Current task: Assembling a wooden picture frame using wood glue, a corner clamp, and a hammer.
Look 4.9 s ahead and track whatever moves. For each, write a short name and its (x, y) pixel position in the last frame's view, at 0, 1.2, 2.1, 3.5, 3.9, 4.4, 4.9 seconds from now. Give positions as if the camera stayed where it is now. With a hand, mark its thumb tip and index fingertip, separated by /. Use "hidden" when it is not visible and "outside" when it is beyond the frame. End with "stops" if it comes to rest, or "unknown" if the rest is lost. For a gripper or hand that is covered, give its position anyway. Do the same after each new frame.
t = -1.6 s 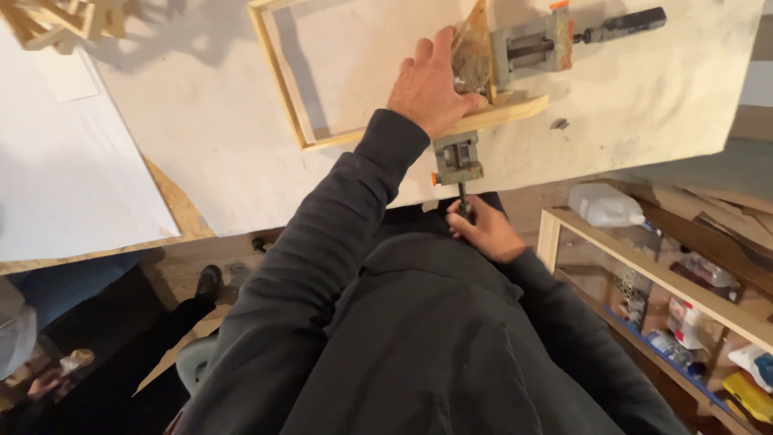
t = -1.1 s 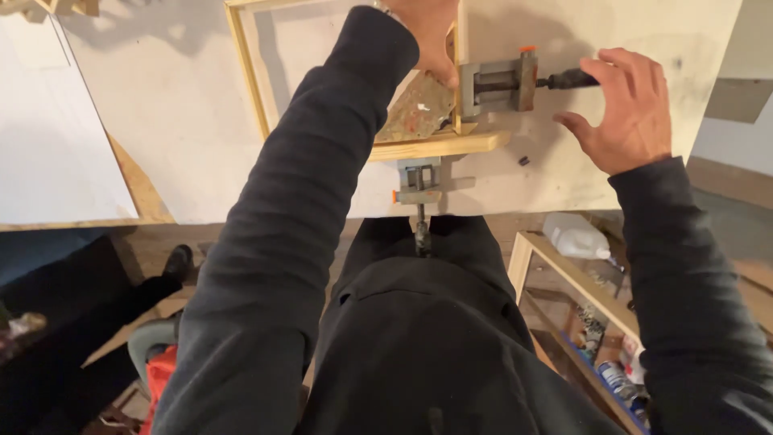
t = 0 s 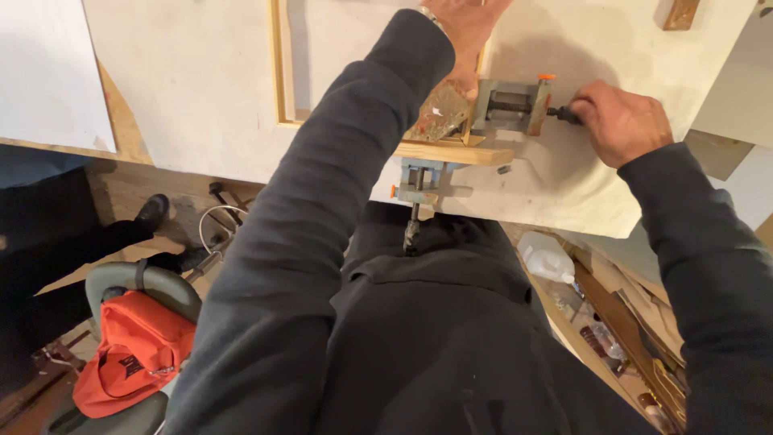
light wooden picture frame: hidden (376, 85) (365, 81) (315, 84) (354, 74) (363, 85) (364, 89)
metal corner clamp with black screw handles: (461, 121) (464, 137) (458, 133) (415, 134) (449, 128) (457, 132) (454, 133)
small stack of metal V-nails: (504, 169) (504, 169) (504, 169) (504, 169) (504, 169) (504, 169) (520, 168)
right hand: (573, 113)/(583, 111) (571, 131)/(577, 113) (422, 252)/(417, 250) (382, 235)/(396, 244) (403, 243)/(412, 251) (414, 235)/(423, 254) (512, 185)/(524, 174)

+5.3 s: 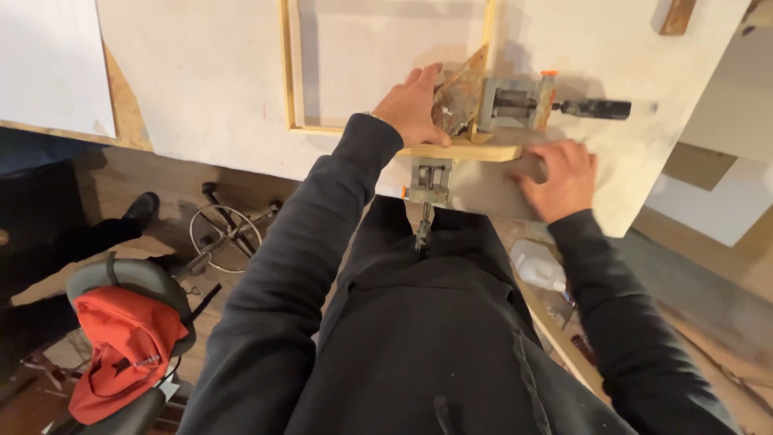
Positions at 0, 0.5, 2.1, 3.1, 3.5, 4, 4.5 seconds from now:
light wooden picture frame: (386, 58) (390, 58) (402, 54) (399, 86) (425, 73) (410, 81) (398, 82)
metal corner clamp with black screw handles: (466, 117) (466, 117) (485, 107) (491, 109) (504, 115) (486, 122) (478, 116)
small stack of metal V-nails: (560, 158) (611, 152) stops
left hand: (444, 139)/(435, 58) (447, 139)/(436, 52) (487, 88)/(509, 17) (489, 88)/(471, 48) (427, 103)/(429, 98) (396, 164)/(403, 155) (387, 161)/(393, 157)
right hand: (515, 169)/(533, 150) (588, 164)/(598, 151) (584, 97)/(600, 87) (611, 43)/(614, 51) (627, 158)/(613, 177) (476, 239)/(469, 247) (459, 228)/(468, 235)

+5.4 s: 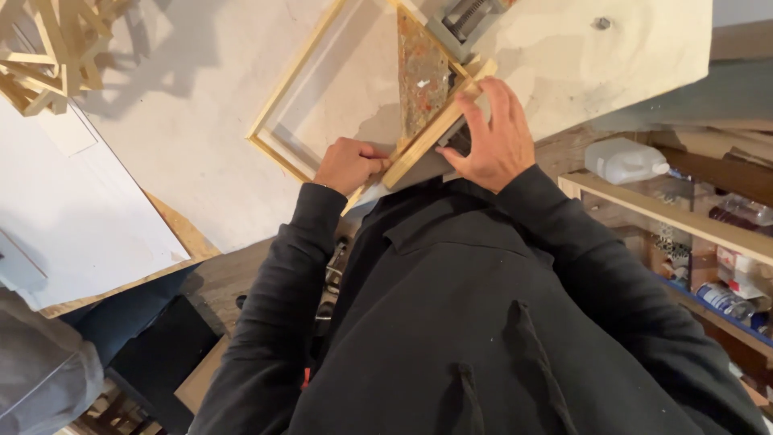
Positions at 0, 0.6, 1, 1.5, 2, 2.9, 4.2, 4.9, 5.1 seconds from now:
light wooden picture frame: (356, 94) (363, 94) (358, 87) (356, 84) (356, 84) (352, 84) (361, 62) (372, 73) (372, 73)
metal corner clamp with black screw handles: (440, 75) (440, 75) (430, 69) (423, 68) (424, 68) (424, 71) (457, 71) stops
mitred scrap wood strip: (437, 127) (425, 131) (412, 127) stops
small stack of metal V-nails: (601, 23) (601, 23) (601, 23) (601, 23) (601, 23) (601, 23) (652, 54) (564, 136) (558, 139)
left hand: (385, 165)/(382, 161) (384, 164)/(382, 159) (379, 158)/(381, 154) (375, 157)/(378, 154) (373, 155)/(376, 153) (374, 156)/(375, 153) (385, 151)/(375, 123) (571, 159)/(562, 148) (562, 153)/(556, 146)
right hand: (441, 149)/(465, 91) (447, 154)/(461, 104) (493, 154)/(508, 141) (490, 177)/(508, 174) (490, 178)/(510, 174) (491, 172)/(489, 183) (641, 63)/(662, 41) (567, 121)/(553, 119) (567, 121)/(555, 117)

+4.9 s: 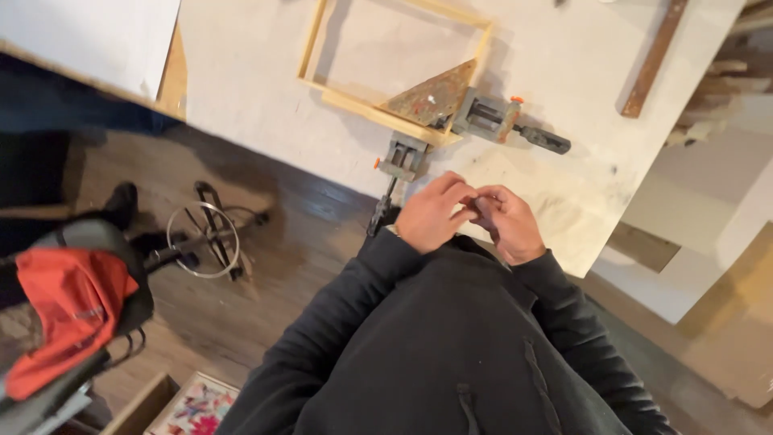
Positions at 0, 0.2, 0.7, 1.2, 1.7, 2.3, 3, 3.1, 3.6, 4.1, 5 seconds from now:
small stack of metal V-nails: (476, 201) (473, 198) (472, 200) (469, 198) (467, 202) (511, 201) (511, 185) stops
single metal V-nail: hidden hidden hidden hidden hidden (453, 212) (450, 202) (448, 199) (442, 182) (436, 128) (437, 125)
left hand: (471, 213)/(471, 201) (468, 206)/(469, 198) (460, 204)/(470, 196) (460, 206)/(461, 198) (460, 207)/(451, 202) (453, 216)/(446, 211) (442, 204)/(442, 199) (442, 202)/(443, 198) (439, 184)/(439, 177) (430, 136)/(432, 133) (434, 131)/(435, 130)
right hand: (481, 202)/(473, 195) (482, 198)/(476, 192) (480, 201)/(481, 195) (481, 202)/(490, 192) (473, 206)/(476, 199) (500, 204)/(507, 194) (460, 198)/(455, 204) (459, 196)/(454, 202) (502, 187)/(495, 200) (617, 140)/(610, 158) (651, 85)/(680, 69)

